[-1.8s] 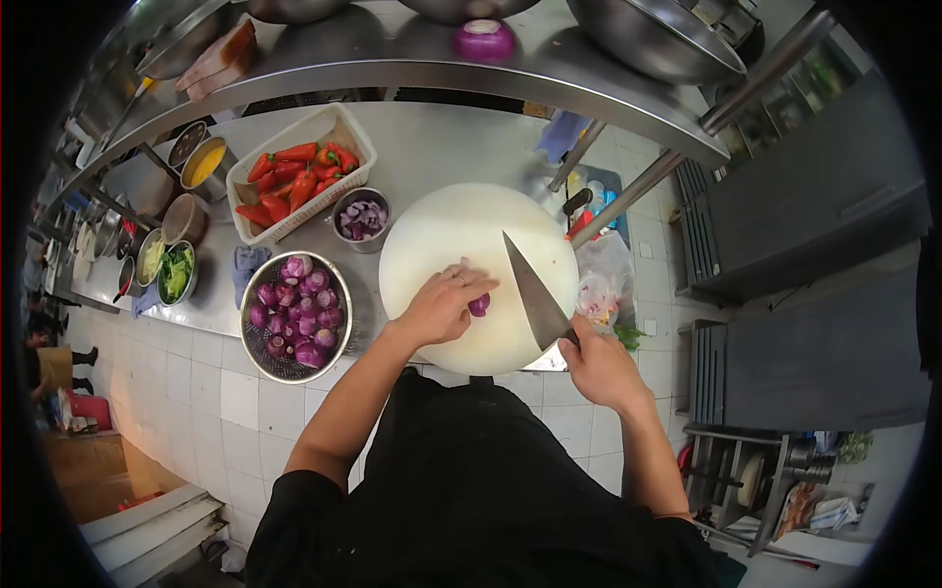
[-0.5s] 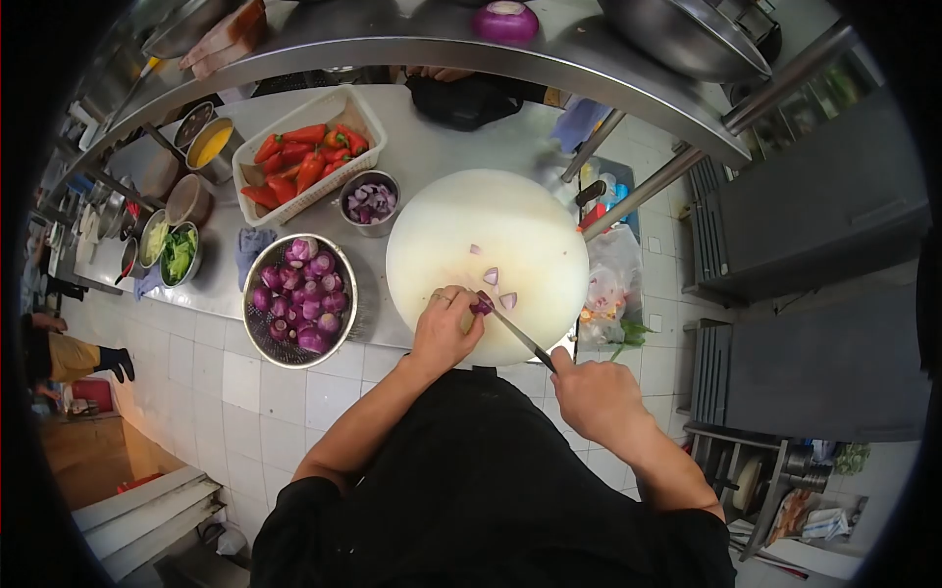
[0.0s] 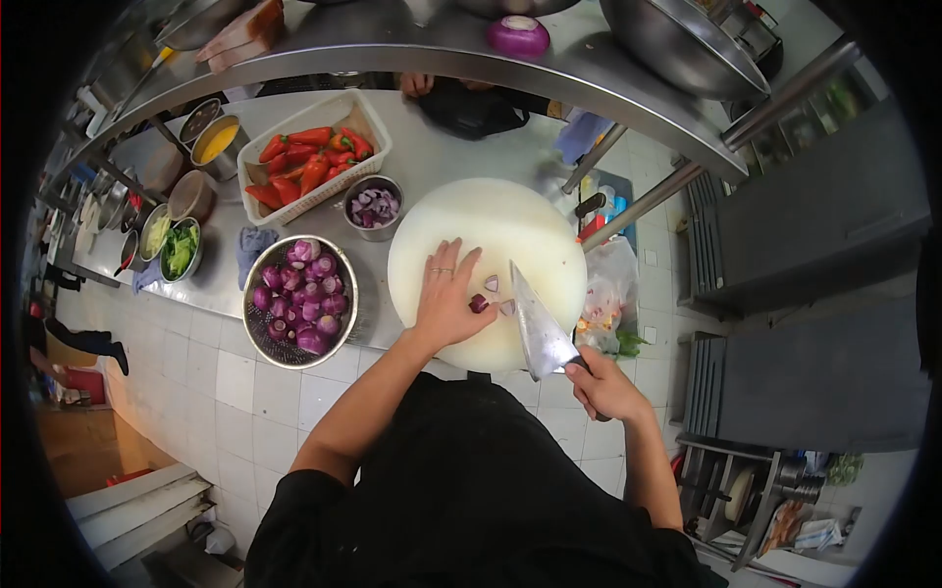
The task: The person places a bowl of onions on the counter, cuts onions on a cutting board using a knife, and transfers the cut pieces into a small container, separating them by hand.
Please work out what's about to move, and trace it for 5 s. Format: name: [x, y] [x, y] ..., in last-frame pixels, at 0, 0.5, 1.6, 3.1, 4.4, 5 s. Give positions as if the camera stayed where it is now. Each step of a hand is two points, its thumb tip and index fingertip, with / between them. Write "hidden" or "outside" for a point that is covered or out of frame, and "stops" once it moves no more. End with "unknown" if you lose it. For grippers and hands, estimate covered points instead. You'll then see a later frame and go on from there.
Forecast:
wide-bladed kitchen knife: [546, 337] [456, 285] [500, 292] [516, 304] [529, 337] [521, 347]
small purple onion: hidden hidden [311, 285] [474, 299] [477, 308] [474, 309]
left hand: [491, 302]/[476, 251] [443, 237]/[439, 231] [321, 294]/[306, 278] [478, 305]/[472, 290] [482, 319]/[476, 302] [472, 313]/[470, 300]
right hand: [568, 371]/[566, 366] [455, 302]/[461, 309] [512, 322]/[511, 321] [539, 329]/[552, 323] [553, 367]/[568, 359] [544, 369]/[557, 362]

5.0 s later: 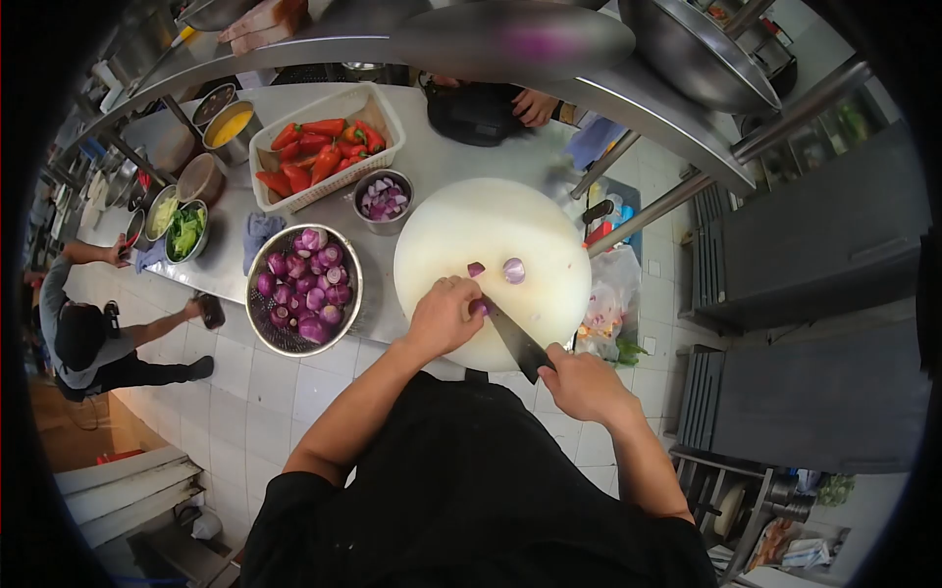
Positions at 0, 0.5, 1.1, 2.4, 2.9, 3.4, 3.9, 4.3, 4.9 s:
wide-bladed kitchen knife: [523, 347] [504, 349] [511, 341] [519, 340] [502, 342] [564, 343] [446, 255] [489, 280] [507, 302]
small purple onion: [478, 307] [486, 306] [460, 301] [458, 304] [458, 303] [501, 296] [425, 217] hidden hidden
left hand: [476, 310]/[475, 297] [509, 273]/[511, 249] [456, 310]/[453, 295] [472, 320]/[457, 297] [455, 316]/[456, 303] [518, 318]/[504, 258] [432, 211]/[429, 201] [407, 180]/[399, 169] [482, 247]/[485, 242]
right hand: [545, 370]/[558, 364] [522, 363]/[532, 361] [538, 371]/[553, 363] [546, 369]/[560, 360] [526, 362]/[538, 356] [574, 367]/[570, 373] [439, 272]/[444, 282] [495, 310]/[492, 311] [509, 329]/[508, 334]

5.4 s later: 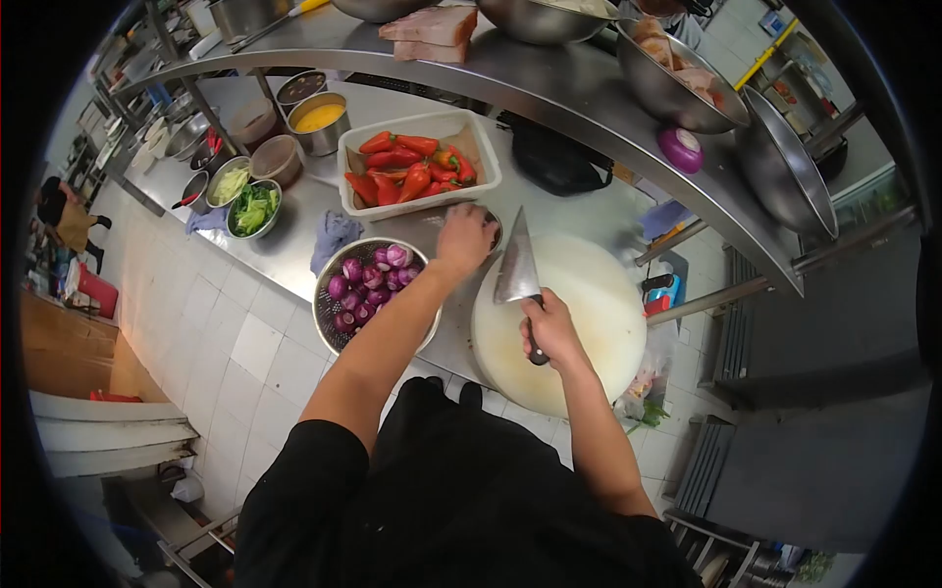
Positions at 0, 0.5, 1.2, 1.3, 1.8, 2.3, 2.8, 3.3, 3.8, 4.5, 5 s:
wide-bladed kitchen knife: [520, 276] [586, 312] stops
small round metal container: [474, 229] [473, 234] [526, 333] [529, 332] [540, 336] stops
left hand: [492, 223]/[487, 216] [452, 231]/[439, 235] [503, 327]/[490, 332] [504, 325]/[491, 331] [526, 328]/[534, 304] [550, 309]/[544, 311] [537, 317]/[534, 319] [519, 303]/[514, 297] [509, 306]/[506, 303] [526, 323]/[525, 317] [527, 325]/[525, 318]
right hand: [523, 301]/[521, 303] [577, 359]/[591, 331] [530, 336]/[527, 320] [520, 332]/[515, 317] [541, 329]/[538, 307] [551, 317]/[555, 285] [543, 324]/[551, 288] [555, 334]/[548, 300] [531, 339]/[527, 315] [540, 321]/[532, 299] [539, 323]/[528, 304]

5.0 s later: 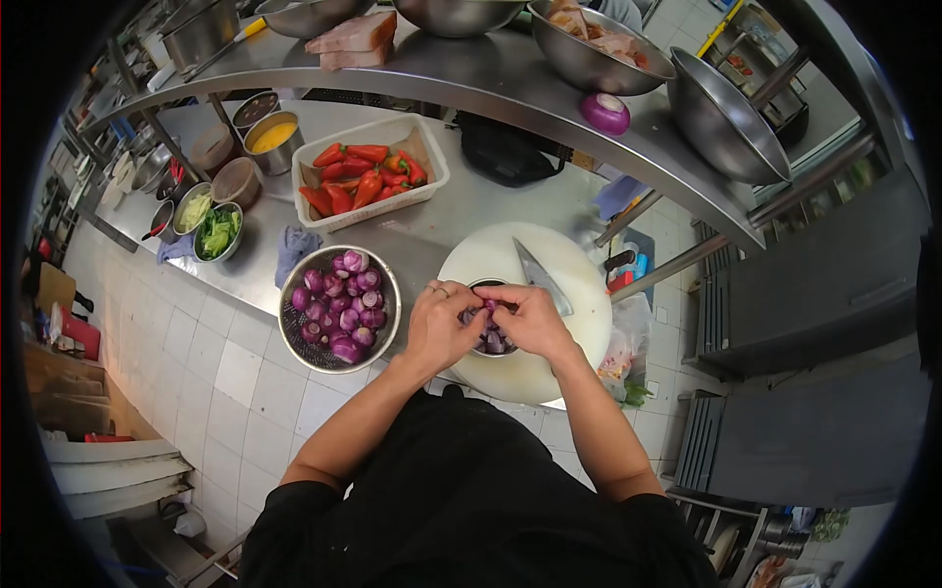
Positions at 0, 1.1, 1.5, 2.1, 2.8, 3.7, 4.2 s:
right hand: [491, 309]/[479, 291] [499, 323]/[500, 305] [496, 326]/[484, 300] [488, 318]/[482, 295] [498, 322]/[497, 304] [507, 321]/[511, 309] [500, 324]/[506, 309]

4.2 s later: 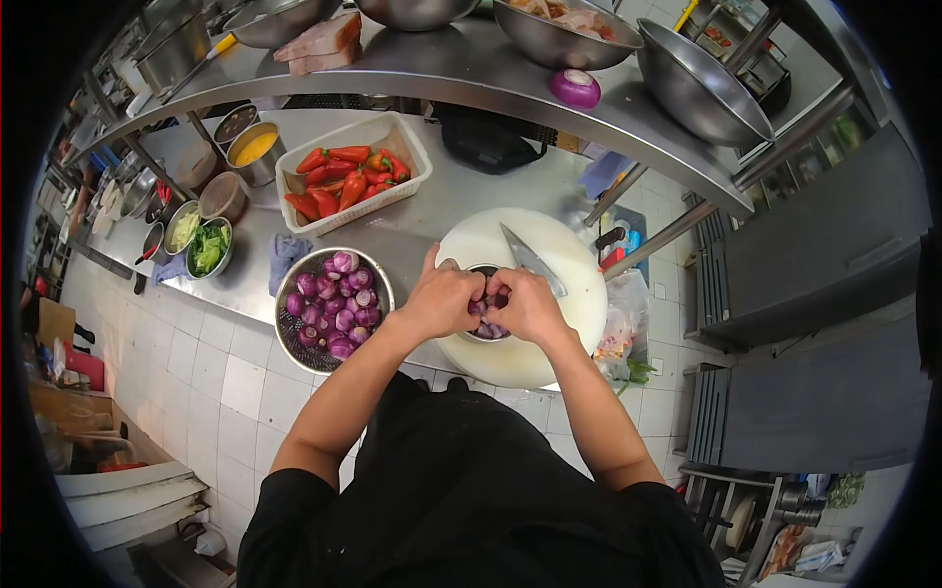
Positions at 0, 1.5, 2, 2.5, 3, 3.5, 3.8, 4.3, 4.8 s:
left hand: [470, 316]/[474, 299] [487, 289]/[482, 292] [460, 295]/[471, 274] [462, 304]/[469, 286] [466, 309]/[475, 290] [493, 301]/[496, 291] [483, 304]/[492, 292] [455, 273]/[465, 258] [460, 293]/[469, 277]
right hand: [492, 310]/[497, 294] [489, 293]/[488, 284] [480, 321]/[494, 312] [476, 319]/[484, 306] [492, 314]/[498, 300] [501, 299]/[493, 297] [503, 300]/[495, 296] [475, 314]/[468, 300] [474, 311]/[475, 296]

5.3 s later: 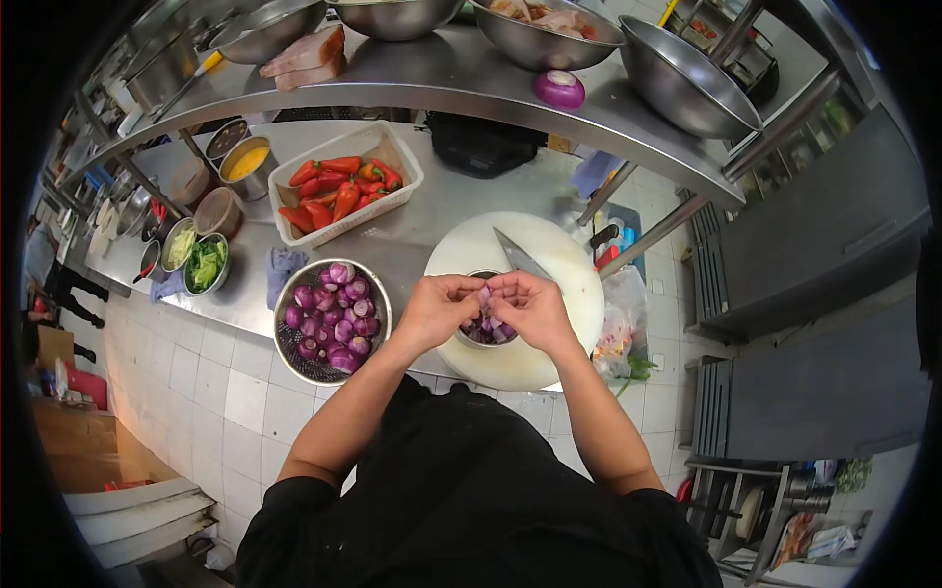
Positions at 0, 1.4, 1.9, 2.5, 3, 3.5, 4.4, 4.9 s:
left hand: [482, 297]/[486, 289] [459, 299]/[466, 279] [455, 300]/[462, 282] [460, 300]/[467, 284] [459, 301]/[467, 282] [491, 320]/[489, 309] [464, 316]/[475, 281] [458, 322]/[447, 323]
right hand: [488, 300]/[487, 289] [500, 332]/[500, 322] [487, 340]/[486, 328] [497, 345]/[492, 338] [476, 341]/[479, 338] [489, 312]/[493, 329] [491, 341]/[493, 302] [488, 325]/[482, 302]

